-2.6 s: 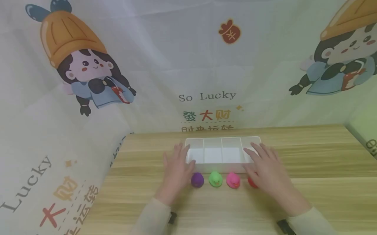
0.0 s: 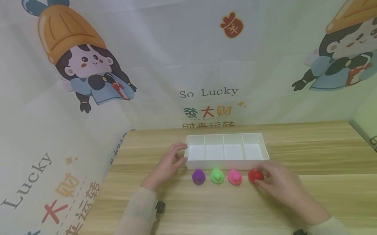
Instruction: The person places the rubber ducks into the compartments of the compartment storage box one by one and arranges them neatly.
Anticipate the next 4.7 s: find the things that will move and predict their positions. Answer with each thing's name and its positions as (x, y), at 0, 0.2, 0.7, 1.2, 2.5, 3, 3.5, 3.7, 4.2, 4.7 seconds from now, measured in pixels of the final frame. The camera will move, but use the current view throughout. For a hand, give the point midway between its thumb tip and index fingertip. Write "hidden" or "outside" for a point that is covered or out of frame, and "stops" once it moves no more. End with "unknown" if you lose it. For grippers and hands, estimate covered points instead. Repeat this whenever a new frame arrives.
red rubber duck: (256, 176) (253, 174) (245, 172) (234, 168) (210, 156) (205, 153) (200, 152) (199, 151) stops
right hand: (245, 173) (243, 172) (235, 169) (225, 165) (202, 154) (197, 151) (193, 149) stops

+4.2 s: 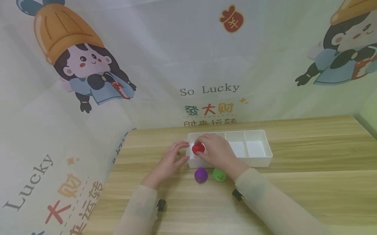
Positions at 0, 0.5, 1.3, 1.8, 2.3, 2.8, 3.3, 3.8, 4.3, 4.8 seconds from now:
right hand: (191, 146) (191, 147) (191, 148) (192, 148) (191, 148) (194, 147) (197, 149) (204, 150) (212, 152) (217, 154)

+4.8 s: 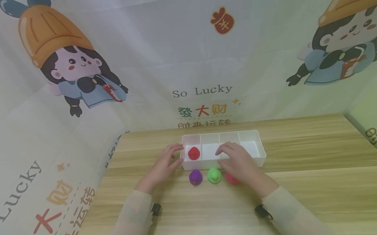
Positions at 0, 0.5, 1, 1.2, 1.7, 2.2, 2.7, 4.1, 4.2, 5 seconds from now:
right hand: (211, 155) (215, 158) (219, 160) (222, 163) (222, 168) (224, 172) (224, 173) (223, 174) (223, 174) (222, 171)

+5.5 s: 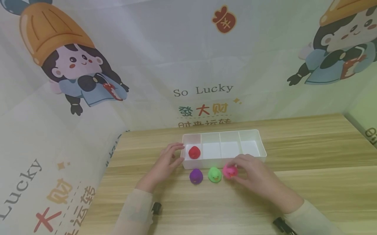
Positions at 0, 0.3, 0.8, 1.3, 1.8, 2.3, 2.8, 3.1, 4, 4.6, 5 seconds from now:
pink rubber duck: (230, 172) (228, 170) (226, 167) (223, 165) (223, 161) (220, 157) (218, 154) (216, 152) (212, 149) stops
right hand: (221, 168) (221, 167) (218, 165) (216, 164) (215, 160) (213, 156) (212, 153) (210, 151) (206, 148) (204, 147) (202, 147)

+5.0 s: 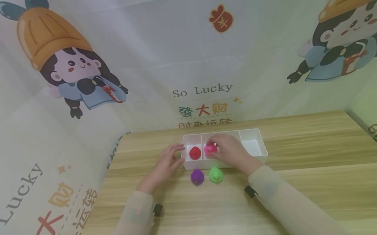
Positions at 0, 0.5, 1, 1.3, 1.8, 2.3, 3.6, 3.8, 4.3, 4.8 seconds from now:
right hand: (202, 148) (202, 147) (203, 148) (204, 148) (203, 148) (204, 144) (208, 163) (208, 167) (208, 169) (208, 170)

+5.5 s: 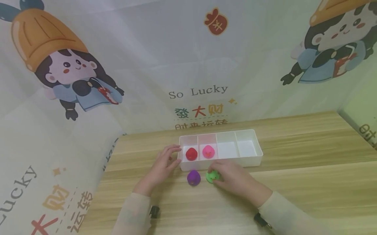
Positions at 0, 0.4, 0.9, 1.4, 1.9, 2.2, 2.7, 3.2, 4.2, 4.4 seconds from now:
green rubber duck: (213, 176) (213, 176) (214, 175) (214, 174) (215, 171) (214, 169) (215, 165) (220, 162) (229, 152) (230, 151)
right hand: (205, 173) (205, 173) (205, 171) (206, 170) (207, 168) (207, 166) (209, 163) (213, 161) (221, 151) (222, 149)

